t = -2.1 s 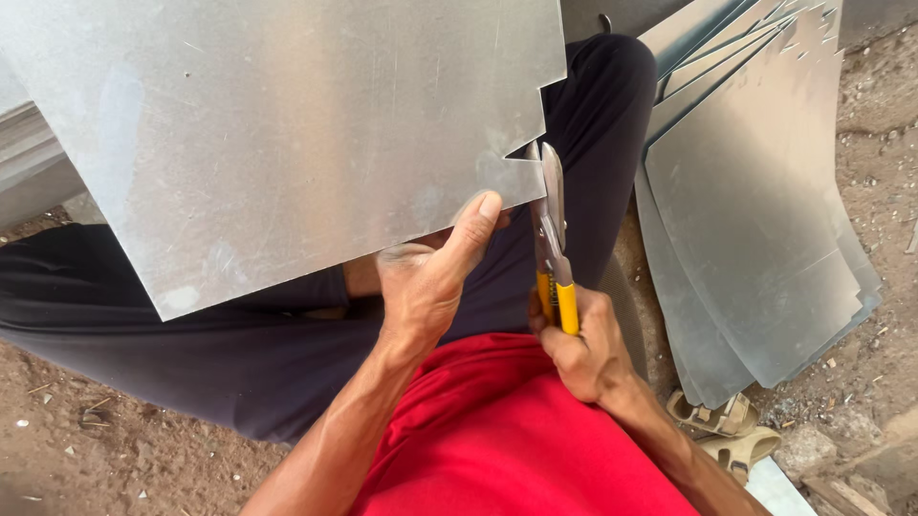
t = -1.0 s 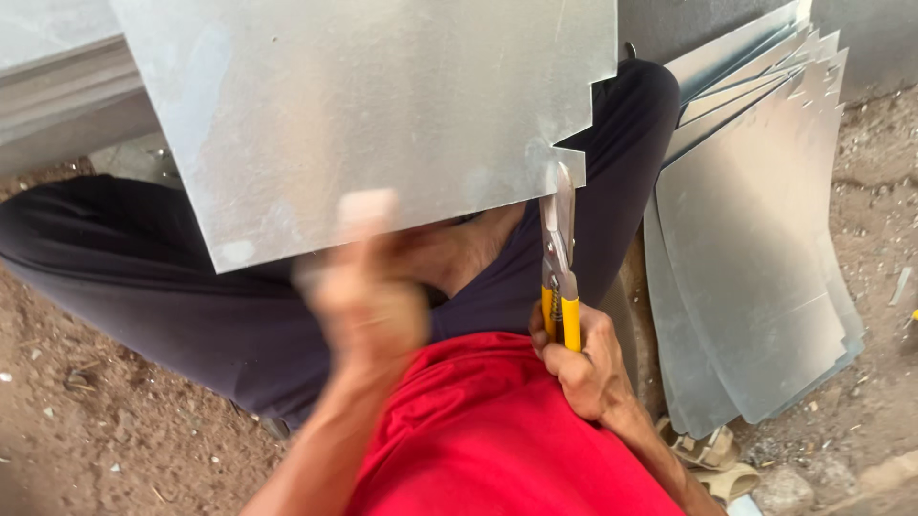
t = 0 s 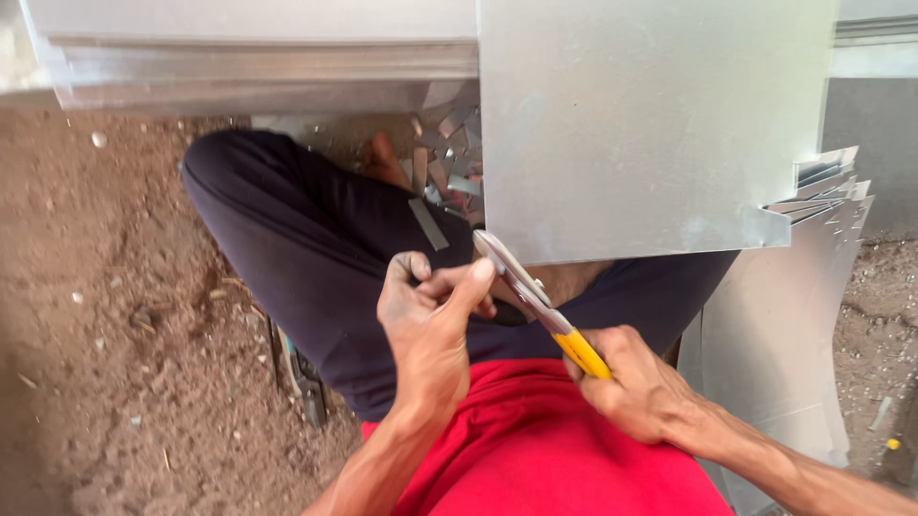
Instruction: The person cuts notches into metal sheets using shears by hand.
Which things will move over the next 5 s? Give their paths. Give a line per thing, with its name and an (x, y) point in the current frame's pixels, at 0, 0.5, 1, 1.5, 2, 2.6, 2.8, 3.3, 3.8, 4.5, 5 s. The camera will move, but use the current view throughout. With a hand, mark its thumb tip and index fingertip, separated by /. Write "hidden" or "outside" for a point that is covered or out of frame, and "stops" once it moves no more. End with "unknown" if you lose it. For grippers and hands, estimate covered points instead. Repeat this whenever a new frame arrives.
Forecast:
yellow-handled metal shears: (542, 307) (563, 329) (575, 327) (561, 326) (599, 336) (619, 327) (617, 321) (613, 312) (610, 310) (589, 277) (597, 274)
notched metal sheet: (645, 122) (744, 30) (704, 81) (732, 243) (804, 376) stops
notched metal sheet: (258, 17) (258, 17) (258, 17) (258, 17) (258, 17) (258, 17) (258, 17) (258, 17) (258, 17) outside outside
left hand: (479, 272)/(433, 276) (639, 186)/(627, 132) (663, 250)/(652, 225) (770, 398)/(745, 360) (826, 484)/(768, 459) (575, 147)/(537, 132) (519, 100)/(481, 83) (395, 15)/outside outside (238, 199)/(242, 195) (549, 52)/outside
right hand: (587, 379)/(586, 374) (547, 389)/(548, 380) (566, 401)/(557, 398) (554, 401)/(544, 400) (580, 398)/(565, 386) (605, 393)/(584, 379) (602, 388)/(581, 373) (602, 380)/(579, 366) (602, 374)/(584, 366) (597, 348)/(580, 337) (607, 351)/(592, 334)

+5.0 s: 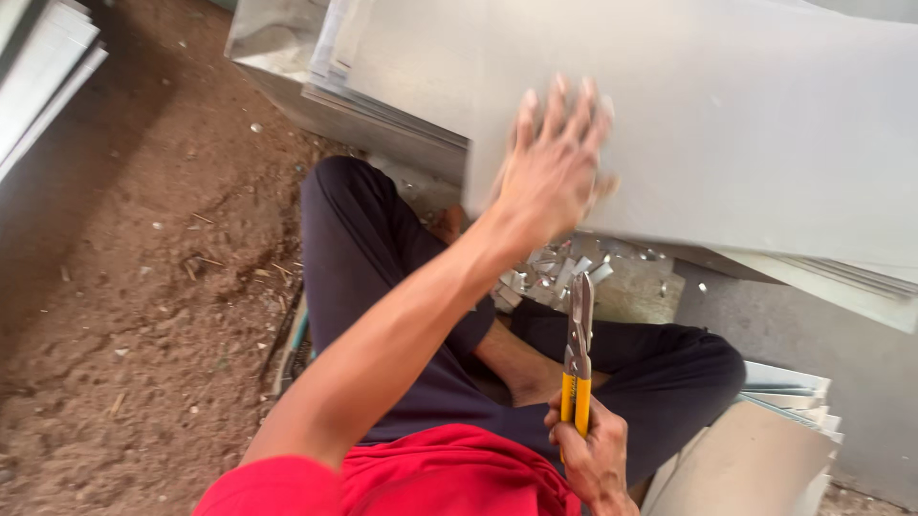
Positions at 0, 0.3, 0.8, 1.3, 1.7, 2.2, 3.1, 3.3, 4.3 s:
yellow-handled metal shears: (578, 358) (565, 359) (526, 317) (537, 296) (585, 394) (599, 417) (576, 370) (570, 385) (639, 403)
notched metal sheet: (696, 122) (643, 131) (578, 154) (576, 159) (628, 164) (670, 233) (658, 255) (650, 255) (578, 232)
left hand: (610, 170)/(602, 94) (484, 236)/(482, 231) (429, 253)/(429, 235) (442, 249)/(403, 245) (494, 105)/(473, 163) (609, 282)/(604, 297) (576, 191)/(542, 224) (560, 198)/(535, 234) (671, 328)/(667, 325)
right hand: (564, 430)/(556, 410) (564, 419)/(554, 415) (560, 378)/(529, 342) (573, 329)/(571, 327) (613, 452)/(622, 433) (597, 465)/(593, 466) (583, 426)/(580, 425) (587, 437)/(582, 434) (608, 454)/(599, 439)

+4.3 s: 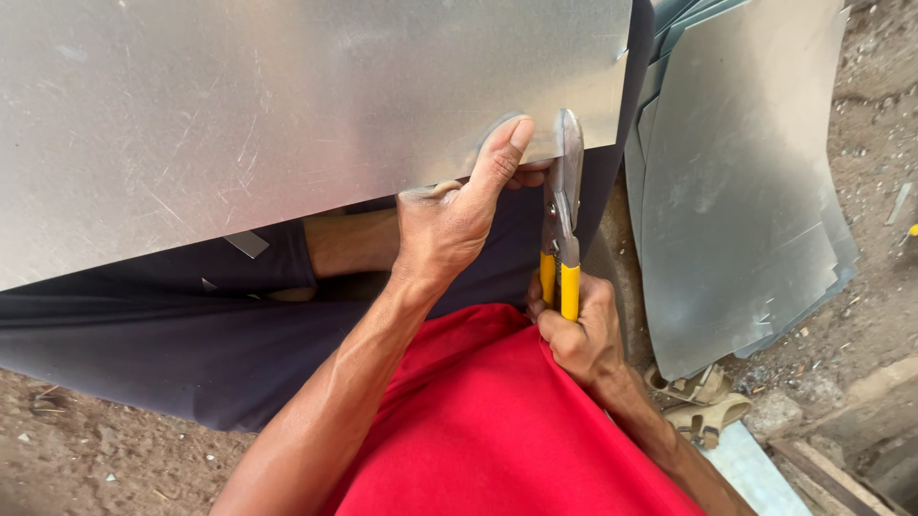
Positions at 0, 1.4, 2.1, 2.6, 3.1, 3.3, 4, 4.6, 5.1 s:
yellow-handled metal shears: (561, 229) (447, 261) (442, 274) (565, 242) (592, 264) (541, 239) (527, 233) (566, 251) (559, 237)
notched metal sheet: (301, 107) (192, 128) (202, 118) (261, 116) (154, 51) (239, 54) (266, 76) (195, 63) outside
left hand: (521, 142)/(523, 127) (286, 273)/(252, 211) (247, 258)/(290, 233) (307, 294)/(304, 212) (310, 201)/(307, 185) (481, 169)/(471, 157) (505, 167)/(501, 155) (523, 173)/(508, 155) (459, 146)/(469, 123)
right hand: (553, 319)/(538, 304) (494, 339)/(476, 306) (492, 344)/(474, 314) (556, 339)/(533, 303) (572, 353)/(550, 312) (525, 343)/(500, 283) (513, 300)/(494, 292) (537, 319)/(529, 310) (548, 306)/(540, 299)

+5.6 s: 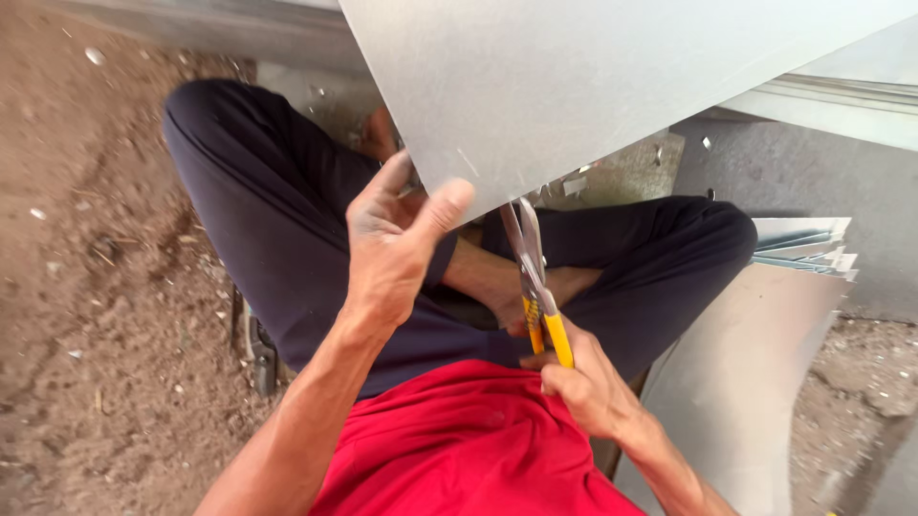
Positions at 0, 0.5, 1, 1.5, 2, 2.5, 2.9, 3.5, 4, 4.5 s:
yellow-handled metal shears: (536, 290) (550, 263) (552, 272) (625, 315) (625, 314) (629, 308) (639, 300) (608, 311) (543, 282) (502, 260)
notched metal sheet: (559, 72) (510, 85) (500, 110) (541, 129) (540, 126) (538, 121) (547, 124) (486, 75) (473, 58) (455, 66)
left hand: (458, 194)/(448, 147) (456, 181)/(444, 136) (410, 133)/(428, 192) (640, 222)/(638, 222) (632, 238)/(628, 226) (630, 250)/(629, 244) (641, 257)/(640, 258) (491, 211)/(482, 201) (445, 239)/(435, 187) (382, 208)/(354, 141)
right hand: (553, 371)/(523, 318) (565, 332)/(552, 314) (587, 339)/(571, 325) (590, 387)/(576, 327) (592, 375)/(580, 355) (595, 353)/(586, 344) (596, 343)/(585, 336) (595, 377)/(586, 375) (572, 371)/(534, 320) (533, 344)/(496, 291)

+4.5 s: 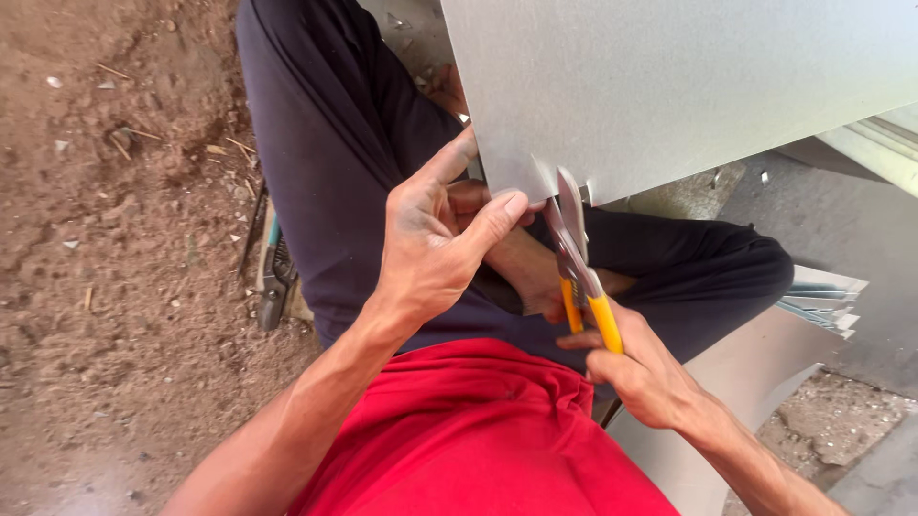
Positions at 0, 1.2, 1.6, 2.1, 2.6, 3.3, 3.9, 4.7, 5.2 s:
yellow-handled metal shears: (578, 269) (593, 295) (601, 287) (588, 336) (570, 356) (573, 344) (573, 341) (567, 340) (656, 366)
notched metal sheet: (653, 79) (663, 125) (671, 124) (654, 91) (657, 66) (648, 3) (656, 2) outside (705, 121)
left hand: (522, 202)/(498, 119) (596, 220)/(589, 155) (607, 227)/(600, 157) (595, 221)/(591, 176) (598, 217)/(590, 195) (553, 173)/(567, 146) (570, 163)/(570, 163) (519, 118)/(511, 107) (676, 263)/(665, 244)
right hand: (598, 360)/(559, 296) (589, 383)/(567, 300) (592, 363)/(581, 345) (590, 398)/(582, 386) (560, 419)/(552, 408) (565, 409)/(558, 397) (566, 408)/(555, 397) (559, 405)/(548, 395) (609, 422)/(601, 389)

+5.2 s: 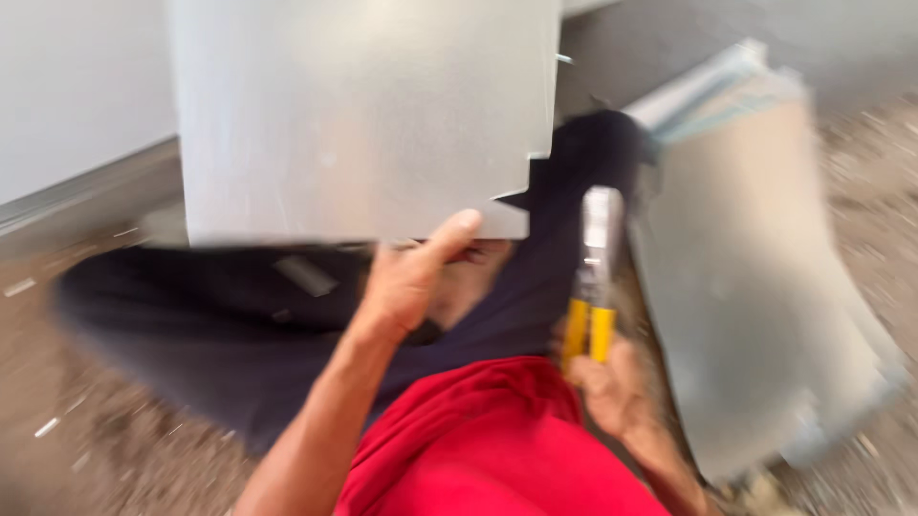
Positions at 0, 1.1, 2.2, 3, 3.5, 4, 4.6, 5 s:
yellow-handled metal shears: (594, 284) (556, 288) (456, 313) (516, 348) (495, 332) (551, 327) (415, 328) (292, 339)
notched metal sheet: (366, 115) (385, 151) (450, 142) (503, 99) (767, 284) (552, 355) stops
plain metal sheet: (79, 86) (79, 86) (79, 86) (79, 86) (79, 86) (79, 86) (175, 151) (43, 258)
left hand: (465, 219)/(465, 203) (521, 224)/(523, 216) (356, 287)/(319, 287) (525, 212)/(522, 198) (740, 360)/(672, 321) (362, 132)/(370, 103) (109, 377)/(98, 360) (114, 411)/(105, 401)
right hand: (581, 366)/(564, 339) (543, 368)/(531, 337) (500, 386)/(493, 371) (522, 422)/(515, 418) (514, 411)/(509, 406) (549, 394)/(531, 386) (466, 379)/(450, 361) (351, 385)/(335, 356)

